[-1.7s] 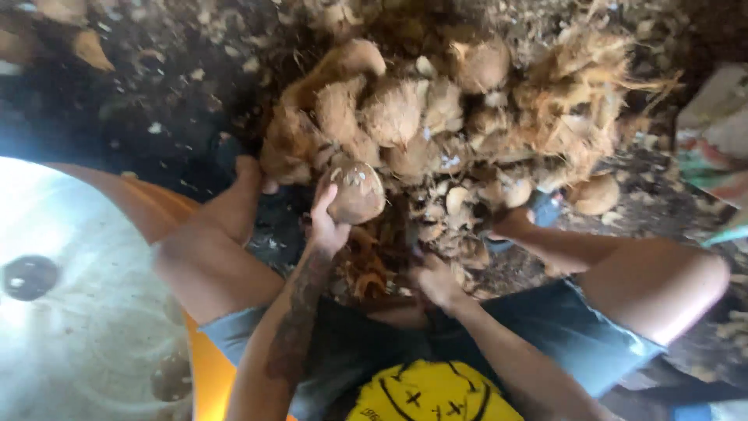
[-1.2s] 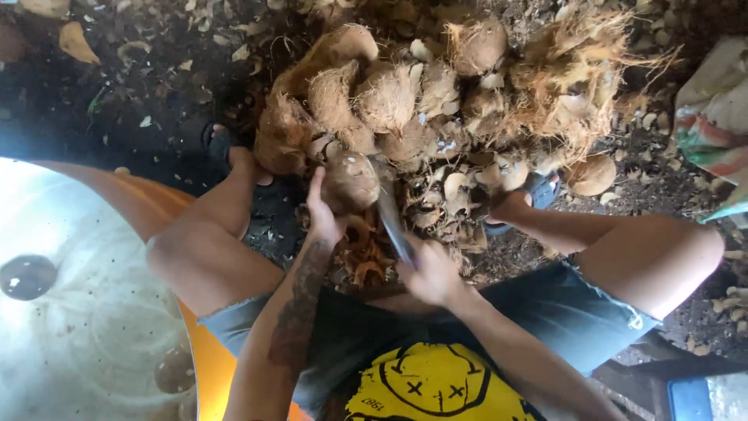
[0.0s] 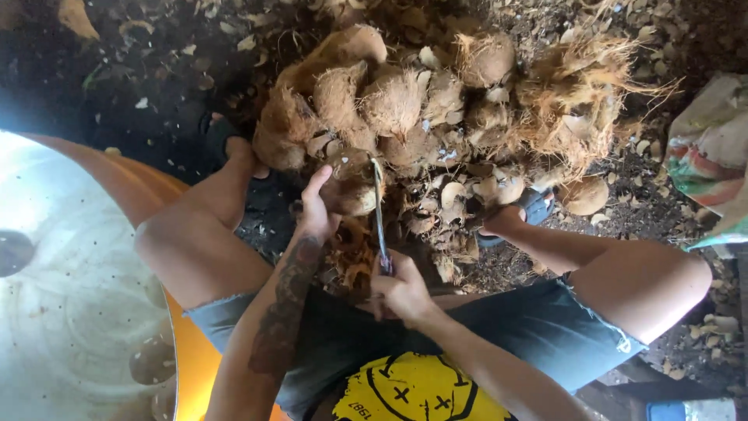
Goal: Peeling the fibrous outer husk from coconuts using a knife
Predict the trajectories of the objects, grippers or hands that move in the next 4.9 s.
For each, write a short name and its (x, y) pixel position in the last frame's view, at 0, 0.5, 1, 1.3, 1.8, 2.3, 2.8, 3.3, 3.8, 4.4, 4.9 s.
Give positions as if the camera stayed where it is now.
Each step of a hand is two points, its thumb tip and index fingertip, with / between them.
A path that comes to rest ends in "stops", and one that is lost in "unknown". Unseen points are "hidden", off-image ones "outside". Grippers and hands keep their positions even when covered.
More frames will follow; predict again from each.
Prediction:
large dark-bladed knife: (380, 220) (525, 280) (510, 242) (419, 237) (392, 228) (563, 264) (417, 234) (409, 213) (406, 222) (407, 216) (408, 233)
left hand: (326, 162)/(344, 157) (332, 153)/(330, 161) (338, 166)/(352, 174) (316, 164)/(347, 163) (328, 172)/(340, 169) (343, 179)/(351, 174) (330, 162)/(338, 170) (311, 164)/(340, 161) (307, 158)/(334, 157) (340, 171)/(357, 168) (321, 159)/(340, 162)
right hand: (371, 287)/(375, 283) (405, 257)/(406, 249) (424, 273)/(429, 283) (419, 277)/(418, 288) (396, 280)/(394, 276) (445, 297)/(455, 295) (407, 280)/(406, 279) (409, 264)/(411, 272) (404, 273)/(404, 280) (415, 272)/(415, 276) (409, 270)/(407, 278)

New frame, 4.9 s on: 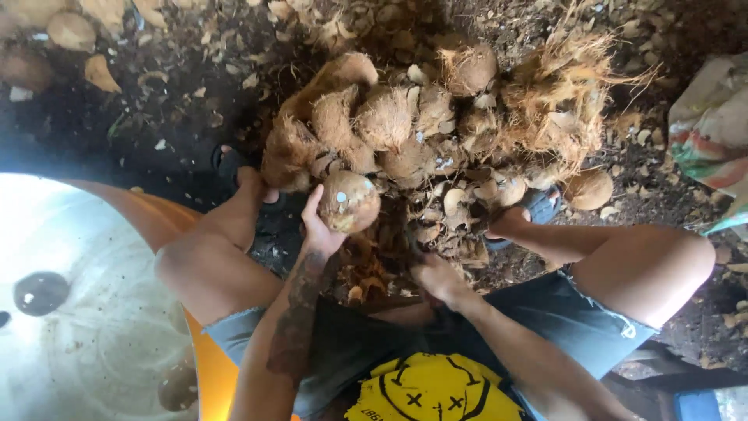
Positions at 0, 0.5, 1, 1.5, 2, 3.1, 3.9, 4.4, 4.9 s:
round brown dehusked coconut: (348, 202) (361, 212) (358, 205) (352, 195) (354, 212) (349, 200) stops
large dark-bladed knife: (411, 240) (489, 277) (498, 229) (391, 219) (514, 212) (473, 188) (420, 249) (509, 257) (442, 219)
left hand: (321, 178)/(341, 179) (345, 184)/(351, 194) (336, 174)/(344, 184) (333, 178)/(350, 177) (337, 185)/(344, 190) (329, 179)/(344, 174) (345, 184)/(339, 181) (337, 182)/(331, 176) (330, 179)/(340, 188)
right hand: (415, 275)/(415, 284) (408, 274)/(404, 237) (422, 278)/(425, 283) (405, 279)/(407, 282) (427, 277)/(439, 273) (426, 259)/(434, 266) (402, 274)/(397, 260) (414, 279)/(417, 283) (425, 259)/(415, 252)

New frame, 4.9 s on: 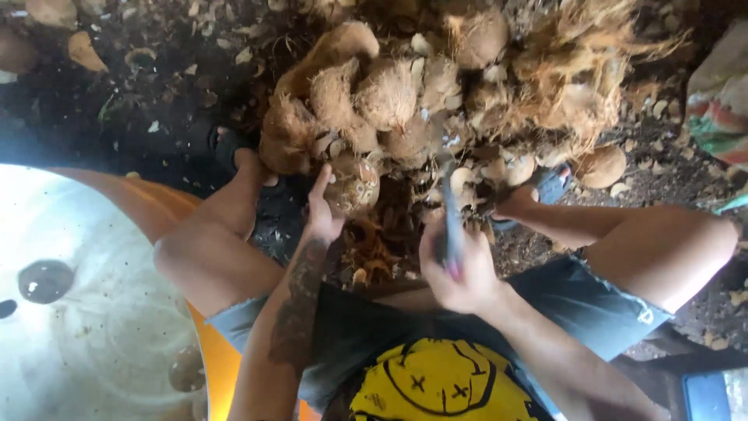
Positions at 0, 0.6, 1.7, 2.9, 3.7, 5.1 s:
large dark-bladed knife: (448, 205) (440, 202) (446, 217) (393, 213) (507, 288) (419, 229)
left hand: (330, 161)/(340, 170) (326, 165)/(344, 169) (330, 166)/(348, 169) (331, 167)/(351, 162) (344, 170)/(354, 172) (310, 161)/(339, 155)
right hand: (430, 246)/(420, 240) (420, 275)/(416, 271) (411, 277)/(415, 281) (409, 271)/(410, 254) (406, 300)/(420, 309) (423, 267)/(424, 272)

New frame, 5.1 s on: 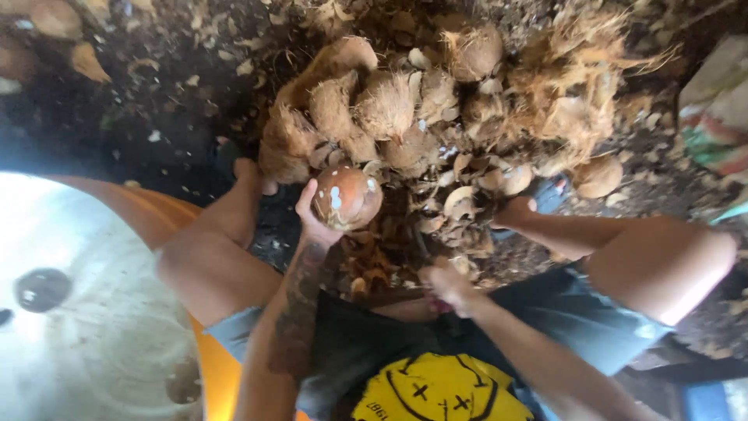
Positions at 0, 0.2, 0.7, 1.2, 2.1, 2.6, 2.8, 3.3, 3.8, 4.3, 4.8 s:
round brown dehusked coconut: (347, 199) (352, 201) (351, 202) (360, 211) (351, 203) (333, 188) (342, 206) (342, 197) (352, 199) stops
large dark-bladed knife: (420, 240) (429, 212) (404, 208) (405, 233) (394, 224) (416, 231) (487, 247) (396, 214) (400, 222) (377, 226) (383, 215)
left hand: (311, 172)/(340, 166) (315, 171)/(346, 171) (309, 175)/(345, 166) (347, 197)/(356, 185) (324, 181)/(355, 178) (302, 182)/(331, 168) (312, 195)/(360, 182) (317, 183)/(333, 178) (334, 183)/(337, 176) (333, 186)/(348, 188) (332, 183)/(353, 182)
right hand: (424, 277)/(425, 283) (420, 263)/(422, 271) (413, 268)/(419, 287) (420, 284)/(420, 286) (408, 270)/(407, 256) (389, 312)/(406, 310) (422, 328)/(430, 323) (401, 264)/(396, 257) (405, 262)/(405, 263) (396, 271)/(391, 249) (404, 255)/(396, 238)

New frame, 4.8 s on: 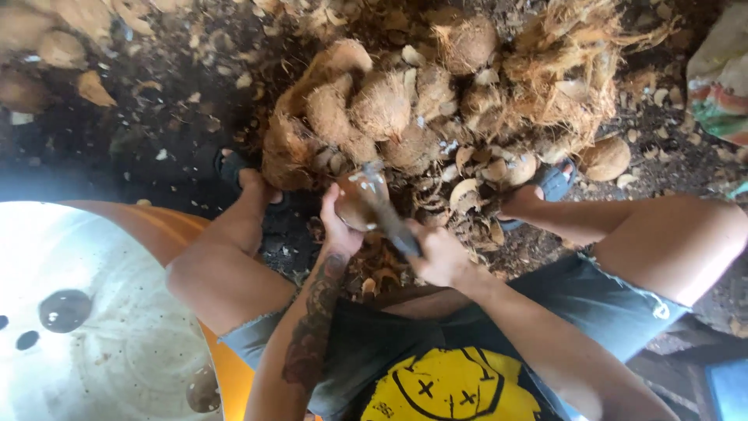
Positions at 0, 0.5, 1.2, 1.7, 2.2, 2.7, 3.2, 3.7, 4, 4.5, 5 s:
round brown dehusked coconut: (361, 201) (369, 203) (378, 214) (373, 221) (380, 220) (376, 223) (380, 222) (381, 220) (390, 224) (395, 220) (392, 216)
large dark-bladed knife: (387, 214) (387, 218) (412, 188) (452, 179) (385, 215) (383, 217) (412, 190) (460, 176) (399, 204) (395, 222) (392, 195)
left hand: (334, 185)/(355, 184) (359, 186)/(368, 173) (365, 207)/(368, 177) (351, 218)/(370, 179) (374, 211)/(372, 196) (361, 215)/(375, 200) (369, 218)/(376, 183) (327, 221)/(361, 169) (395, 229)/(389, 194) (404, 225)/(386, 190) (416, 237)/(388, 197)
right hand: (410, 253)/(401, 236) (414, 249)/(403, 241) (419, 231)/(419, 222) (442, 218)/(447, 228) (416, 243)/(417, 234) (414, 245)/(415, 236) (426, 227)/(427, 221) (458, 218)/(455, 214) (405, 231)/(413, 220) (403, 255)/(424, 236) (399, 223)/(422, 230)

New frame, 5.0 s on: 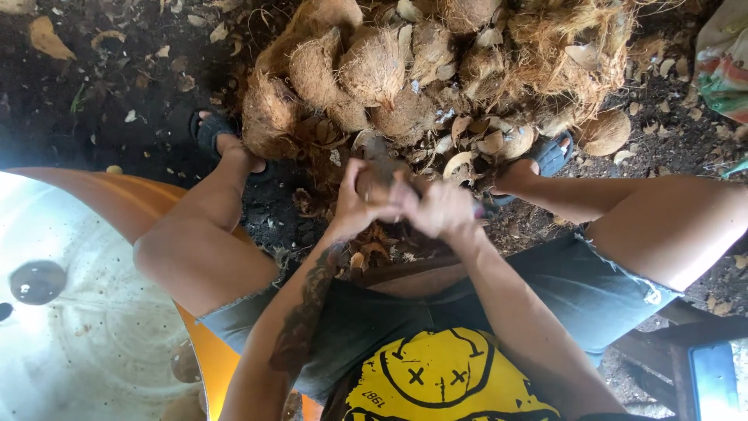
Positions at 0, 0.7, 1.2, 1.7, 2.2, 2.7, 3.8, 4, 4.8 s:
round brown dehusked coconut: (383, 189) (388, 196) (394, 211) (382, 197) (371, 191) (373, 202) (374, 196) (365, 193) (370, 186)
large dark-bladed knife: (383, 166) (388, 200) (471, 156) (396, 170) (393, 177) (399, 169) (419, 173) (407, 175) (398, 163)
left hand: (408, 211)/(379, 168) (398, 212)/(388, 167) (408, 238)/(399, 176) (406, 215)/(380, 166) (395, 207)/(370, 156) (365, 173)/(372, 168) (377, 212)/(370, 159) (369, 193)/(358, 155) (383, 196)/(363, 151)
right hand: (390, 197)/(414, 204) (399, 226)/(424, 224) (458, 157)/(458, 186) (404, 201)/(427, 203) (400, 214)/(423, 211) (403, 208)/(413, 205) (416, 203)/(435, 194) (426, 204)/(427, 177) (398, 160)/(398, 193)

